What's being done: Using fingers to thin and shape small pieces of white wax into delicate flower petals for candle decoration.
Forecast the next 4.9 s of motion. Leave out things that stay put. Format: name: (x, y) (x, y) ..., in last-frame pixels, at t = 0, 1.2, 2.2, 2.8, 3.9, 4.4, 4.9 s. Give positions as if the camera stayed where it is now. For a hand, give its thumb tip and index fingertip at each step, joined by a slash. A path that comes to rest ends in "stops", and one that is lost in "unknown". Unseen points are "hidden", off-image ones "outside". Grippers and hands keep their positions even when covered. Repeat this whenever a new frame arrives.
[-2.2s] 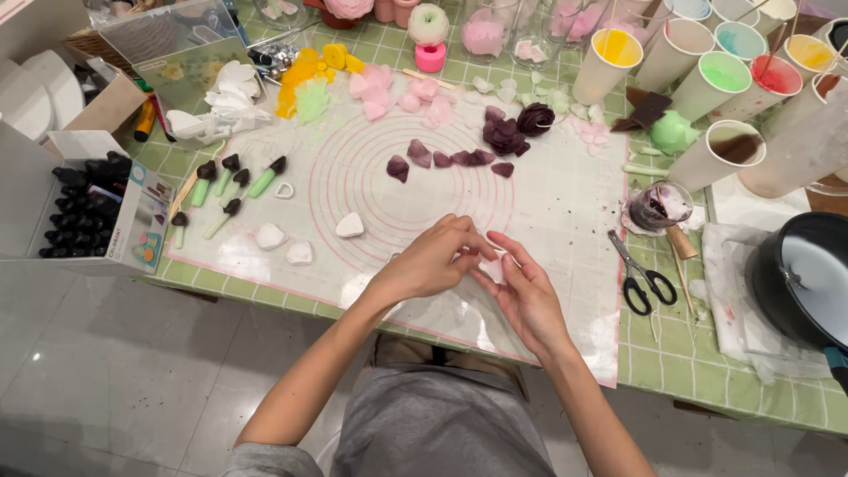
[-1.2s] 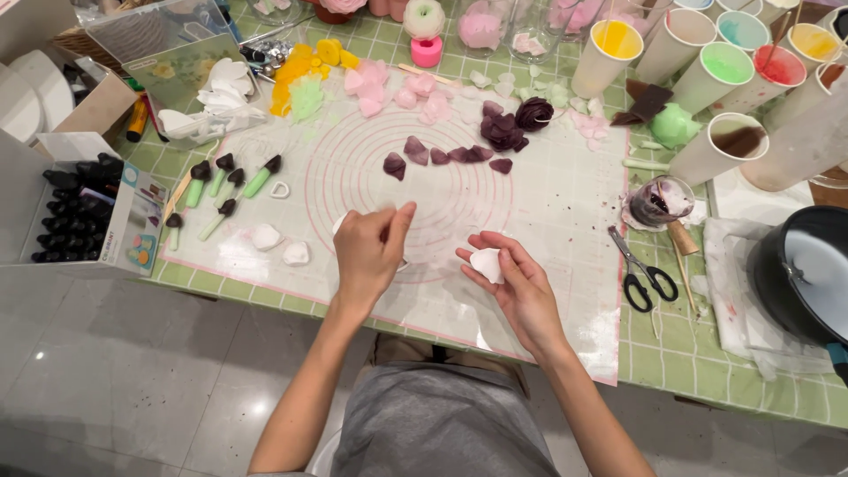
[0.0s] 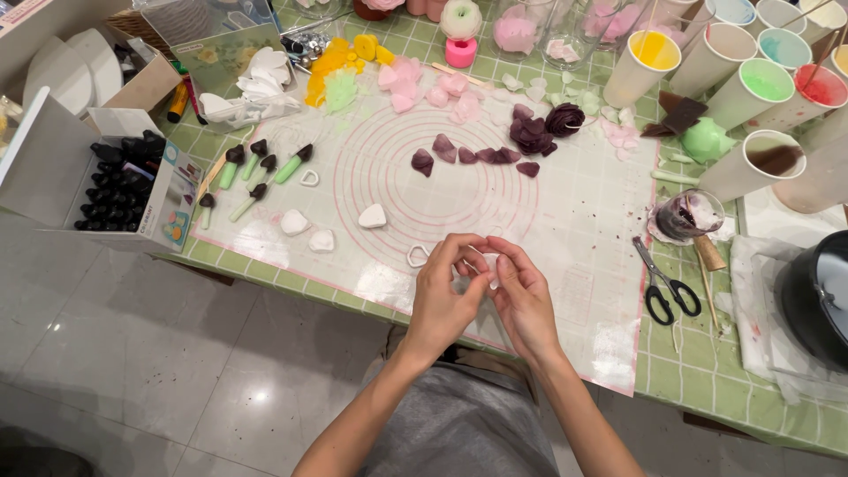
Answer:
white silicone petal mold, concave half: (492, 269) (504, 258) (517, 248) (533, 258) (564, 248) (558, 249) (525, 244)
white silicone petal mold, convex half: (372, 216) (372, 216) (487, 237) (538, 250) (571, 243) (557, 243) (526, 237)
thin translucent wax petal: (488, 268) (503, 257) (517, 246) hidden hidden hidden hidden
left hand: (488, 271)/(483, 243) (489, 255)/(497, 203) (491, 259)/(487, 195) (539, 280)/(556, 222) (550, 238)/(566, 230) (555, 245)/(552, 214) (532, 257)/(529, 223)
right hand: (504, 258)/(488, 241) (515, 254)/(496, 238) (545, 241)/(515, 229) (545, 250)/(526, 234) (560, 247)/(558, 236) (571, 243)/(552, 228) (545, 245)/(526, 227)

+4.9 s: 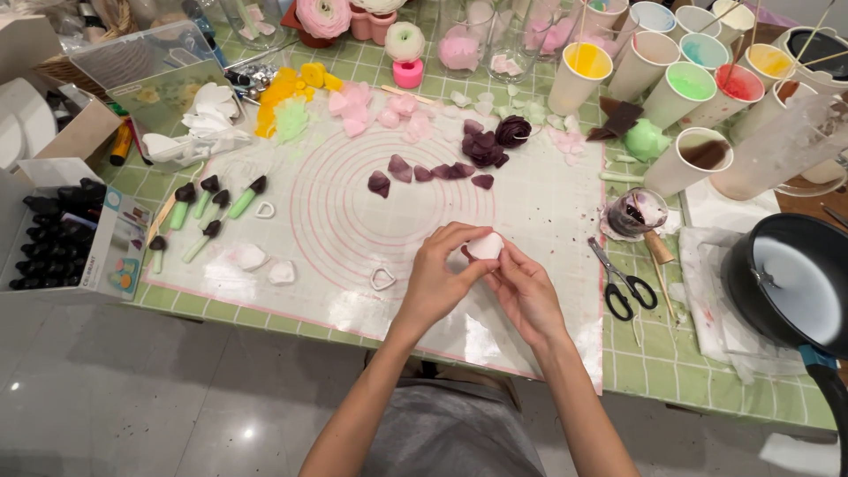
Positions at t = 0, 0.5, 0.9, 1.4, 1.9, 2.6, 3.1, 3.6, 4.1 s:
white silicone petal mold, concave half: (489, 252) (486, 255) (504, 252) (548, 254) (599, 276) (498, 276) (480, 269) stops
white silicone petal mold, convex half: (484, 246) (362, 236) (372, 242) stops
white petal-shaped outline cutter: (382, 280) (382, 280) (382, 280) (382, 280) (386, 278) (448, 272) stops
thin translucent wax petal: hidden (486, 253) (490, 265) (420, 123) hidden hidden hidden hidden hidden
left hand: (494, 265)/(488, 232) (377, 245)/(363, 221) (486, 267)/(482, 274) (433, 147)/(422, 135) (398, 291)/(383, 270) (449, 287)/(450, 261) (452, 288)/(447, 262) (453, 290)/(448, 269) (456, 284)/(452, 261)
right hand: (507, 251)/(488, 235) (504, 252)/(482, 235) (520, 255)/(509, 232) (565, 257)/(556, 234) (621, 256)/(601, 260) (467, 288)/(467, 260) (459, 284)/(453, 263) (457, 289)/(456, 275) (458, 287)/(458, 268)

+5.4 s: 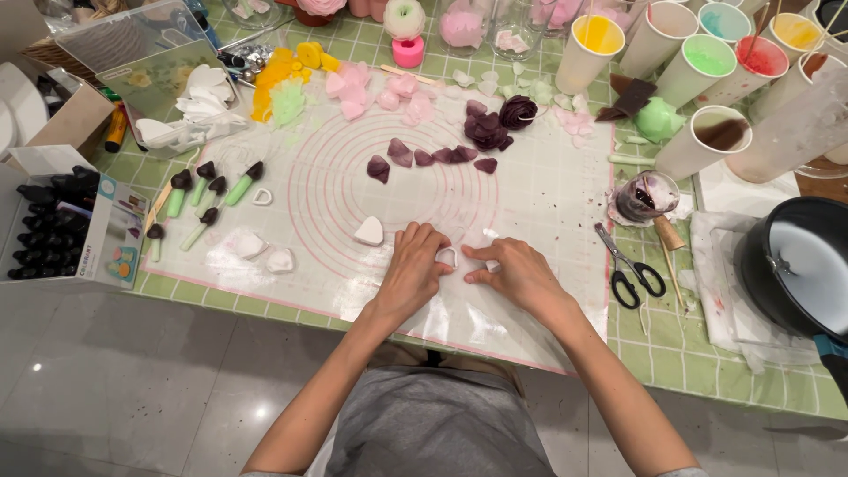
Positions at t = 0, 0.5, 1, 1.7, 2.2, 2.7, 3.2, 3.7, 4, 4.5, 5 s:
white silicone petal mold, concave half: (492, 265) (493, 264) (484, 271) (471, 278) (479, 271) (484, 270) (488, 270) (492, 269) (502, 256) (497, 266) (507, 250)
white petal-shaped outline cutter: (447, 258) (447, 261) (447, 267) (444, 270) (438, 257) (451, 263) (447, 267) (445, 263) (426, 224) (398, 208) (398, 208)
thin translucent wax petal: hidden hidden hidden hidden hidden (455, 264) (454, 264) (454, 265) (458, 253) (470, 235) (475, 240)
left hand: (446, 269)/(448, 249) (444, 271)/(450, 250) (442, 277)/(449, 263) (441, 277)/(439, 268) (438, 265)/(444, 255) (453, 266)/(461, 259) (456, 272)/(465, 266) (447, 258)/(445, 254) (426, 219)/(436, 212) (463, 221)/(461, 219) (468, 232)/(466, 238)
right hand: (466, 282)/(464, 252) (467, 283)/(466, 251) (456, 282)/(458, 265) (456, 280)/(458, 274) (450, 271)/(448, 255) (464, 280)/(462, 253) (455, 295)/(449, 274) (464, 270)/(459, 268) (478, 250)/(469, 254) (482, 244)/(471, 248) (493, 243)/(485, 238)

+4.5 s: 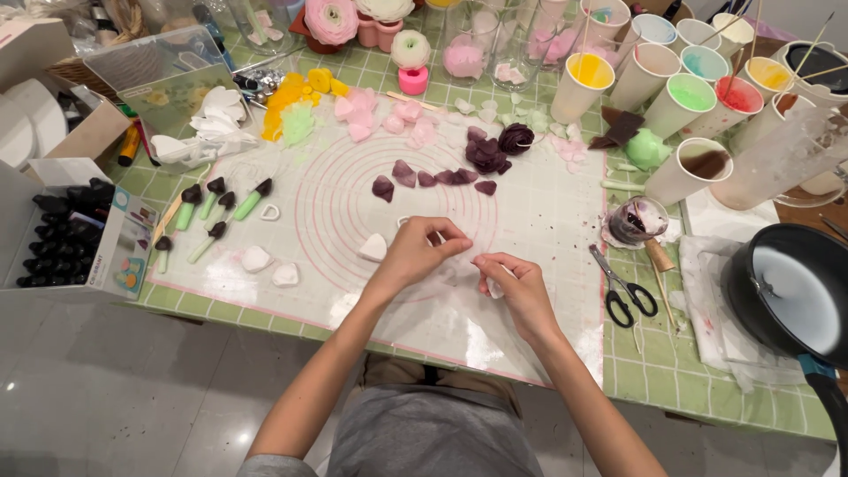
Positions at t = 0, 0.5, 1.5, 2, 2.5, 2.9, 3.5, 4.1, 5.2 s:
white silicone petal mold, concave half: (497, 284) (507, 268) (505, 264) (484, 270) (476, 273) (476, 266) (482, 264) (489, 265) (489, 260)
white silicone petal mold, convex half: (374, 248) (374, 248) (374, 248) (374, 248) (374, 248) (377, 249) (479, 257) (488, 260) (479, 255)
thin translucent wax petal: (472, 253) (477, 258) (484, 266) (483, 267) (475, 272) (476, 265) hidden hidden hidden
left hand: (465, 240)/(463, 238) (471, 249)/(469, 255) (480, 262)/(474, 264) (481, 264)/(471, 261) (475, 266)/(461, 249) (375, 263)/(386, 238) (490, 272)/(476, 231) (483, 264)/(487, 247) (485, 247)/(484, 238)
right hand: (483, 262)/(471, 266) (494, 261)/(486, 256) (520, 252)/(495, 249) (501, 257)/(473, 247) (494, 263)/(467, 248) (500, 260)/(471, 252) (512, 252)/(476, 244) (489, 268)/(485, 250) (506, 255)/(480, 239)

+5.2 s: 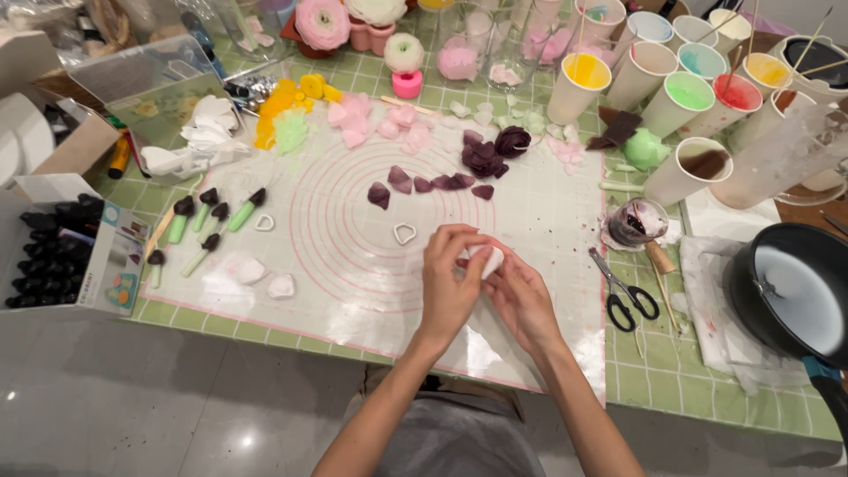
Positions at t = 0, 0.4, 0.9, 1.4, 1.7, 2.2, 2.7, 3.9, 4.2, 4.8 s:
white silicone petal mold, concave half: (492, 262) (486, 266) (495, 272) (503, 269) (505, 275) (508, 274) (500, 267) (526, 321) (532, 326) (642, 393)
white silicone petal mold, convex half: (482, 258) (459, 261) (384, 255) stops
thin translucent wax petal: hidden (486, 266) (495, 271) (501, 268) (502, 274) (506, 274) (497, 267) (524, 272) (522, 275) (433, 159)
left hand: (488, 251)/(487, 241) (448, 245)/(452, 245) (453, 257)/(459, 245) (496, 278)/(495, 259) (489, 270)/(493, 260) (486, 270)/(494, 263) (482, 268)/(487, 263) (520, 272)/(519, 264) (517, 264)/(523, 262) (436, 160)/(430, 158)
right hand: (509, 258)/(482, 241) (502, 264)/(482, 249) (518, 267)/(489, 258) (522, 268)/(502, 241) (528, 265)/(502, 258) (531, 261)/(504, 259) (517, 265)/(503, 254) (524, 286)/(509, 304) (530, 289)/(514, 309) (638, 354)/(625, 330)

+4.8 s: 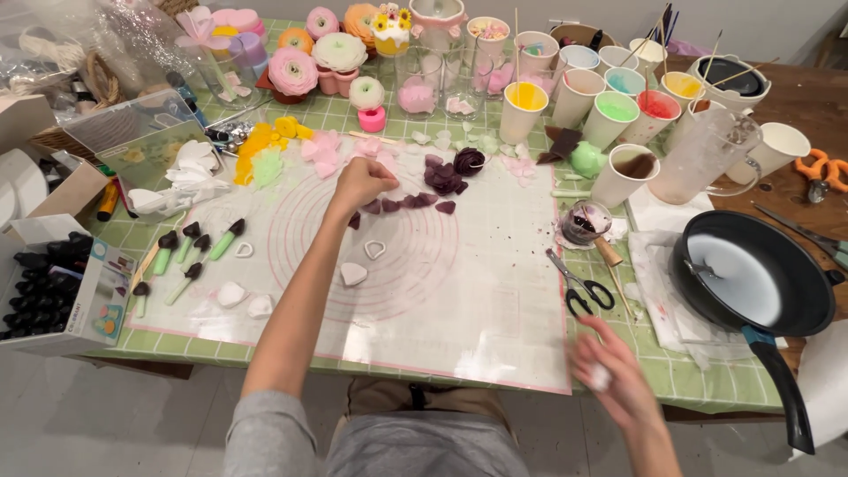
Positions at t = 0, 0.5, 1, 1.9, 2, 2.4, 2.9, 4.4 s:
white silicone petal mold, concave half: (600, 378) (776, 476) (754, 440) (759, 435) (765, 432) outside outside hidden
black frying pan with melted wax: (751, 273) (751, 273) (743, 271) (747, 261) (749, 257) (837, 167) outside (688, 113)
left hand: (394, 185)/(389, 184) (388, 183)/(385, 180) (411, 151)/(409, 146) (641, 364)/(670, 330) (636, 368)/(657, 339) (647, 298)/(665, 276) (688, 137)/(700, 121) (699, 82)/(700, 68)
right hand: (591, 341)/(579, 322) outside/(754, 399) (745, 387)/(740, 412) (757, 381)/(754, 403) (764, 379)/(759, 400) outside outside (684, 157)/(692, 164)

